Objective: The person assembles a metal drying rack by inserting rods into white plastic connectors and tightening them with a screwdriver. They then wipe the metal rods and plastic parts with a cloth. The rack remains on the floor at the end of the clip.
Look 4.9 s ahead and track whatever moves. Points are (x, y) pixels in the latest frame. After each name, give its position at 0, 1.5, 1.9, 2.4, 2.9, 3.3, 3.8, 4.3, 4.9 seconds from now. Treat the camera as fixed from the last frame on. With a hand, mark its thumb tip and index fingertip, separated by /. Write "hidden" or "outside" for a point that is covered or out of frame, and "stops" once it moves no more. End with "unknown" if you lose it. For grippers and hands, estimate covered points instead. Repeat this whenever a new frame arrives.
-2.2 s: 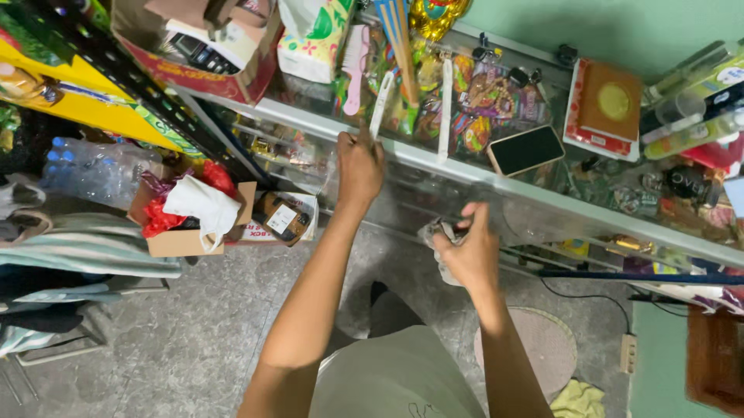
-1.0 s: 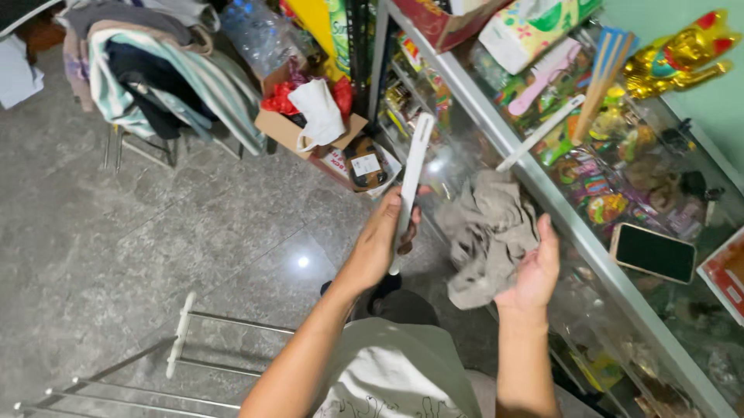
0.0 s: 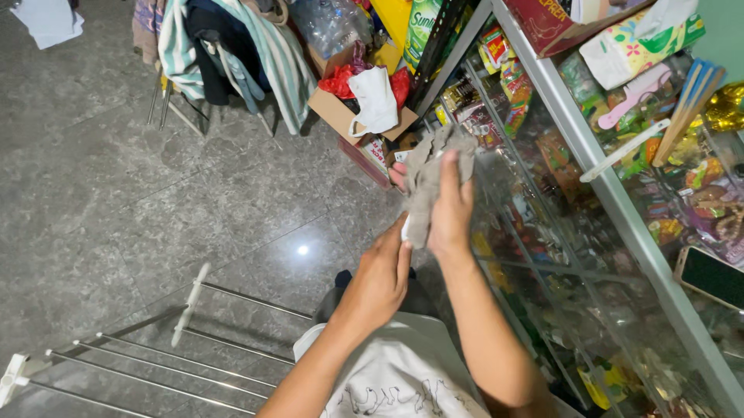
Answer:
grey cloth: (432, 174) (415, 205) (395, 250) (453, 263) (532, 283) (494, 233) (343, 390) outside (273, 397)
white plastic connector bar: (408, 226) (428, 210) (391, 209) (480, 220) (557, 224) (402, 283) outside outside outside
left hand: (409, 244)/(407, 221) (376, 191)/(383, 171) (376, 138)/(394, 163) (449, 133)/(446, 168) (502, 122)/(501, 156) (411, 218)/(406, 210) outside outside outside
right hand: (454, 158)/(437, 148) (417, 195)/(424, 181) (390, 246)/(405, 230) (469, 248)/(466, 245) (544, 274)/(543, 253) (503, 249)/(496, 209) (359, 388)/(339, 375) outside (285, 387)/(270, 373)

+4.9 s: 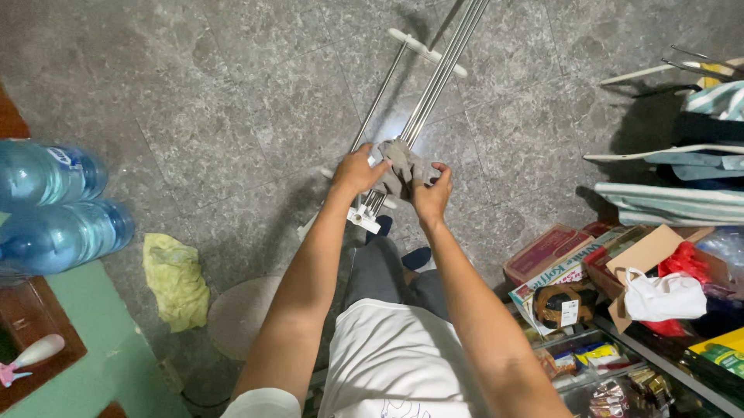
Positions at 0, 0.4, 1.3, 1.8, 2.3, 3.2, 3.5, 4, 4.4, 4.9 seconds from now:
grey cloth: (402, 166) (389, 155) (384, 171) stops
white plastic connector bar: (339, 195) (338, 196) (570, 338) outside outside (694, 282) (736, 197) outside outside outside
white plastic connector bar: outside outside outside outside outside (739, 327) outside outside outside outside
left hand: (390, 164)/(371, 144) (387, 173)/(375, 149) (605, 341)/(608, 336) outside outside outside outside outside outside outside
right hand: (413, 181)/(429, 166) (411, 169)/(391, 163) (528, 345)/(517, 335) outside outside (678, 329)/(687, 323) (725, 238)/(732, 233) outside outside outside

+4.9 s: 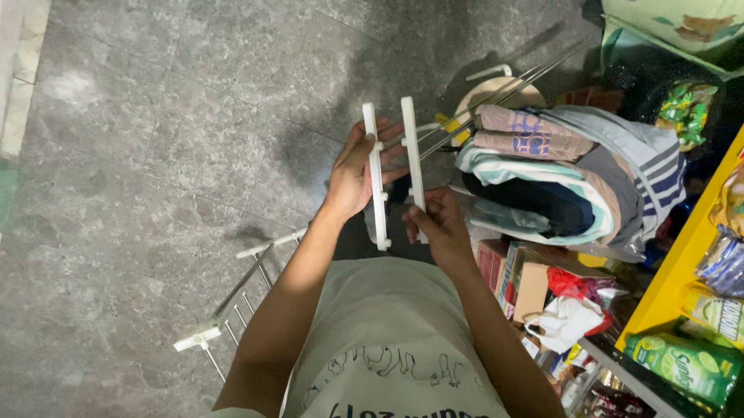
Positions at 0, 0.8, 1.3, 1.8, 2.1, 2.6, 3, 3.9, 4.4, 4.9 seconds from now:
white plastic connector bar: (375, 176) (305, 144) (338, 135) (395, 150) (380, 157) (372, 168) (353, 167) (208, 306) (138, 391) (160, 391)
white plastic connector bar: (414, 170) (344, 128) (376, 116) (400, 145) (385, 151) (375, 167) (353, 165) (182, 316) (105, 412) (115, 415)
thin metal rod: (488, 95) (488, 95) (488, 95) (488, 95) (488, 95) (496, 94) (442, 71) (393, 252) (364, 293) (388, 293)
left hand: (367, 139)/(384, 122) (268, 99)/(288, 62) (321, 94)/(326, 66) (395, 114)/(408, 113) (379, 133)/(387, 130) (364, 148)/(374, 147) (340, 146)/(351, 142) (176, 297)/(174, 254) (108, 387)/(108, 347) (153, 384)/(131, 356)
right hand: (413, 211)/(419, 202) (368, 169)/(354, 155) (398, 155)/(377, 151) (408, 177)/(403, 177) (434, 144)/(431, 142) (431, 134)/(427, 135) (400, 97)/(387, 86) (268, 300)/(223, 301) (221, 367)/(180, 364) (250, 350)/(254, 341)

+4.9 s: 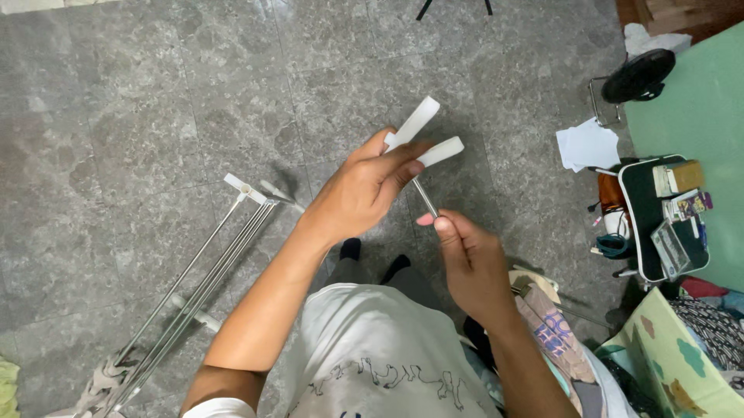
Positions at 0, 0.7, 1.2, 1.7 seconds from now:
white plastic connector bar: (401, 176) (393, 168) (392, 153) (357, 149)
white plastic connector bar: (378, 157) (375, 149) (379, 131) (352, 140)
thin metal rod: (494, 296) (511, 295) (452, 298) (533, 262)
left hand: (416, 169)/(428, 144) (412, 146)/(421, 132) (416, 144)/(428, 131) (376, 114)/(392, 116)
right hand: (440, 222)/(425, 222) (444, 214)/(447, 220) (435, 204)/(424, 237) (508, 244)/(510, 228)

